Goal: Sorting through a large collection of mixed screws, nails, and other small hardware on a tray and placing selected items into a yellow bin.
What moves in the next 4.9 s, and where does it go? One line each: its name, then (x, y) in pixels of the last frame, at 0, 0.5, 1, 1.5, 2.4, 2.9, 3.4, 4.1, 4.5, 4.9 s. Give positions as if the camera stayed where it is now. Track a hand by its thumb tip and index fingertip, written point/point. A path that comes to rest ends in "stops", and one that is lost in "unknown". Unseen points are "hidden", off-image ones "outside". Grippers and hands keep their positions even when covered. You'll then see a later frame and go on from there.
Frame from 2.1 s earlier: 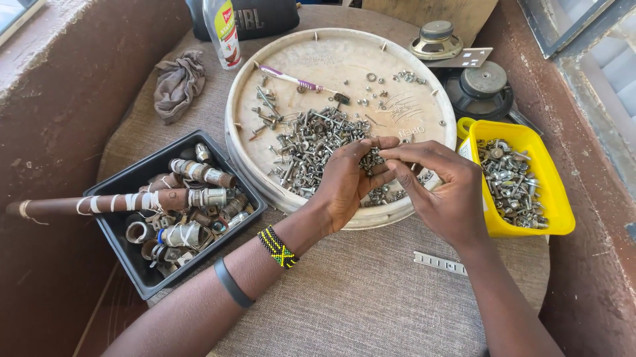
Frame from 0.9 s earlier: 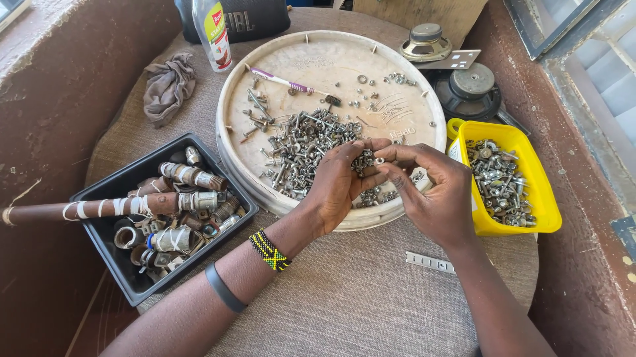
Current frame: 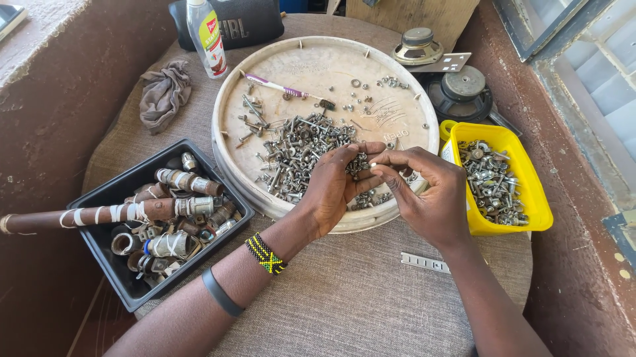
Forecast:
handful of small nuts and screws: (357, 165) (362, 165) (358, 165) (357, 165) (312, 126) (345, 150) (350, 156) (355, 161) stops
small silver screw: hidden hidden hidden hidden (407, 137) (399, 136) (392, 142) (504, 174) hidden hidden
left hand: (355, 146)/(376, 147) (358, 146)/(386, 150) (355, 144)/(385, 145) (360, 138)/(380, 140) (299, 112)/(320, 96) (336, 130)/(365, 127) (345, 138)/(373, 137) (352, 140)/(380, 146) (355, 139)/(383, 147) (351, 141)/(375, 145)
right hand: (379, 165)/(375, 161) (549, 182)/(543, 177) (395, 155)/(391, 143) (370, 161)/(365, 153) (408, 142)/(414, 132) (402, 138)/(397, 127) (388, 146)/(386, 130) (508, 175)/(514, 173) (546, 177)/(540, 169) (369, 166)/(365, 147)

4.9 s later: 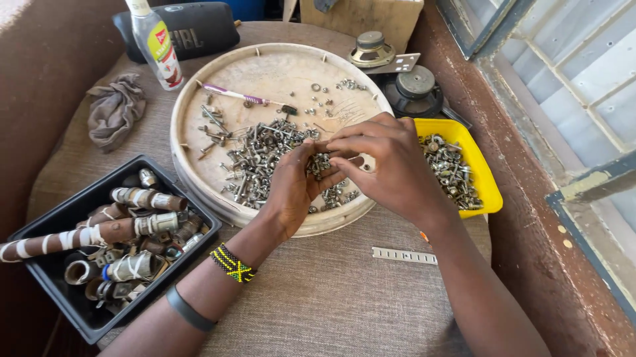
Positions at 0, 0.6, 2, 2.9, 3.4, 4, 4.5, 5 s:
small silver fastener: hidden (331, 159) (498, 165) hidden hidden hidden hidden hidden
small silver screw: hidden hidden hidden hidden (332, 155) (352, 146) hidden hidden
left hand: (313, 144)/(337, 146) (312, 144)/(333, 144) (320, 142)/(351, 148) (315, 142)/(338, 145) (317, 143)/(341, 147) (318, 146)/(350, 146) stops
right hand: (332, 166)/(326, 148) (335, 165)/(330, 162) (498, 170)/(512, 145) (335, 165)/(327, 152) (342, 157)/(338, 153) (356, 147)/(357, 144) (488, 163)/(490, 156) (421, 205)/(414, 206)

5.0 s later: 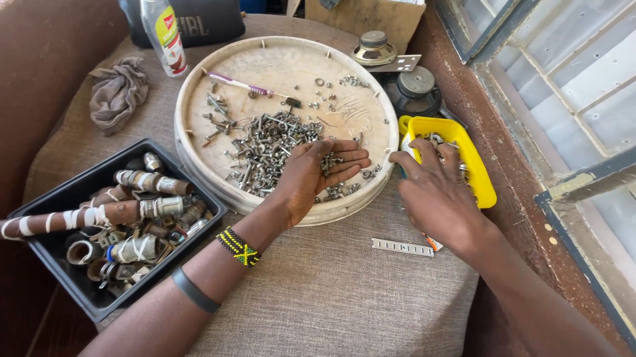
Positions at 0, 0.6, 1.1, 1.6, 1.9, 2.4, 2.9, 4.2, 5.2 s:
handful of small nuts and screws: (329, 162) (331, 166) (331, 168) (323, 160) (314, 154) (289, 134) (309, 153) (311, 151) (317, 154)
slotted metal strip: (402, 247) (402, 247) (402, 247) (402, 247) (402, 247) (334, 158) hidden hidden hidden
small screw with thin wire: hidden hidden hidden hidden hidden hidden hidden (471, 120) (498, 145)
left hand: (330, 140)/(359, 144) (334, 144)/(363, 149) (336, 144)/(365, 151) (322, 139)/(340, 141) (308, 137)/(332, 137) (278, 118)/(301, 112) (305, 126)/(332, 120) (303, 128)/(332, 131) (314, 125)/(340, 136)
right hand: (422, 201)/(415, 201) (414, 198)/(417, 198) (417, 212)/(406, 213) (341, 156)/(336, 151) (374, 245)/(369, 223) (335, 165)/(329, 136) (314, 151)/(311, 138) (479, 121)/(479, 117) (502, 148)/(507, 128)

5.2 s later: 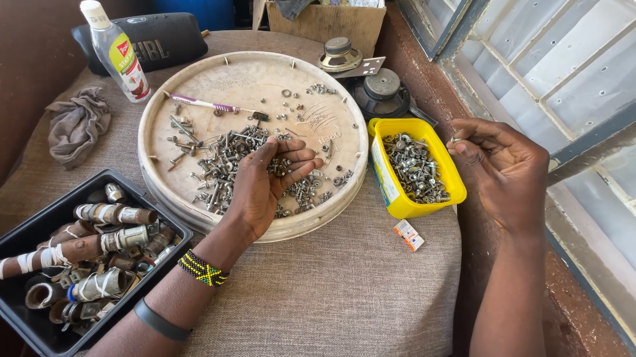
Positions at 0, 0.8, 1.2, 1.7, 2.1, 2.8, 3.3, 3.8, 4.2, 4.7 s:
small screw with thin wire: (452, 141) (421, 148) (296, 144) (332, 146) (388, 143) (361, 154) (299, 156) (406, 144) hidden hidden
left hand: (272, 138)/(300, 146) (275, 146)/(301, 153) (292, 146)/(305, 154) (276, 140)/(303, 145) (284, 143)/(309, 149) (290, 141)/(323, 168) (290, 142)/(315, 189) (250, 134)/(293, 135) (247, 137)/(287, 134) (251, 137)/(296, 132)
right hand: (456, 143)/(459, 123) (424, 157)/(432, 131) (294, 154)/(296, 132) (337, 148)/(338, 134) (396, 143)/(405, 121) (367, 152)/(364, 141) (307, 153)/(300, 155) (409, 142)/(409, 136) (325, 193)/(311, 183) (266, 182)/(258, 173)

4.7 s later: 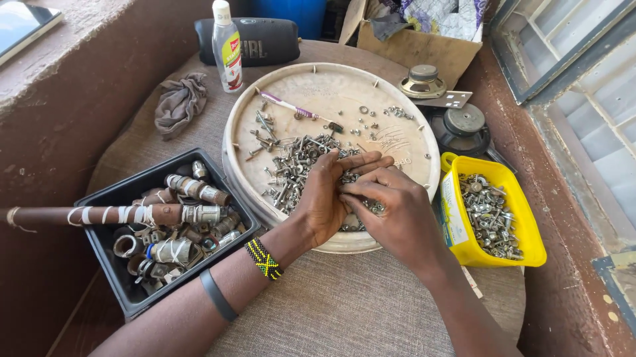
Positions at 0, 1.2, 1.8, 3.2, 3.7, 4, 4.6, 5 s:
handful of small nuts and screws: (347, 178) (354, 185) (354, 182) (352, 188) (355, 188) (355, 190) stops
small silver fastener: hidden (386, 178) (486, 165) hidden hidden hidden hidden hidden
small silver fastener: hidden hidden hidden (376, 180) (496, 163) hidden hidden hidden
small silver fastener: hidden hidden hidden hidden hidden hidden (371, 168) (489, 155)
left hand: (336, 150)/(377, 154) (355, 153)/(380, 166) (352, 148)/(379, 168) (352, 151)/(381, 168) (357, 153)/(393, 172) (356, 153)/(395, 176) (358, 158)/(382, 173) (367, 181)/(391, 170)
right hand: (344, 197)/(339, 187) (393, 184)/(385, 169) (487, 168)/(491, 158) (374, 186)/(381, 178) (503, 169)/(502, 152) (464, 174)/(447, 172) (372, 173)/(378, 162) (494, 162)/(489, 150)

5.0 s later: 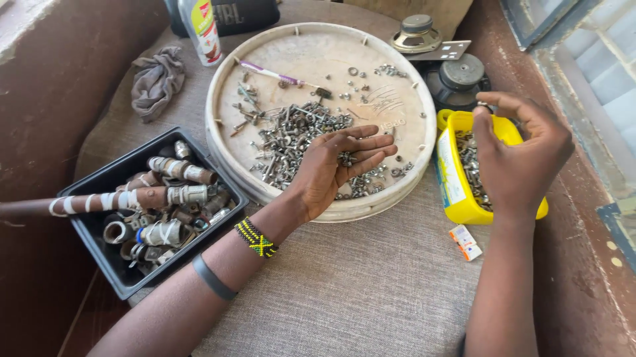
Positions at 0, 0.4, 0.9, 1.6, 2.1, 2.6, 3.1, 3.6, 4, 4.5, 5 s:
small silver fastener: hidden hidden hidden hidden hidden (354, 158) (492, 103) hidden hidden hidden hidden
left hand: (352, 144)/(378, 131) (357, 123)/(388, 143) (365, 130)/(384, 155) (357, 147)/(380, 134) (342, 124)/(374, 127) (343, 120)/(375, 133) (347, 122)/(383, 133) (337, 116)/(376, 127) (339, 122)/(376, 130) stops
right hand: (487, 111)/(481, 98) (451, 114)/(438, 112) (371, 142)/(367, 135) (511, 110)/(506, 106) (382, 144)/(379, 136) (357, 162)/(355, 152) (503, 103)/(499, 101) (392, 136)/(394, 128) (347, 168)/(347, 151) (342, 169)/(338, 156) (354, 159)/(350, 150)

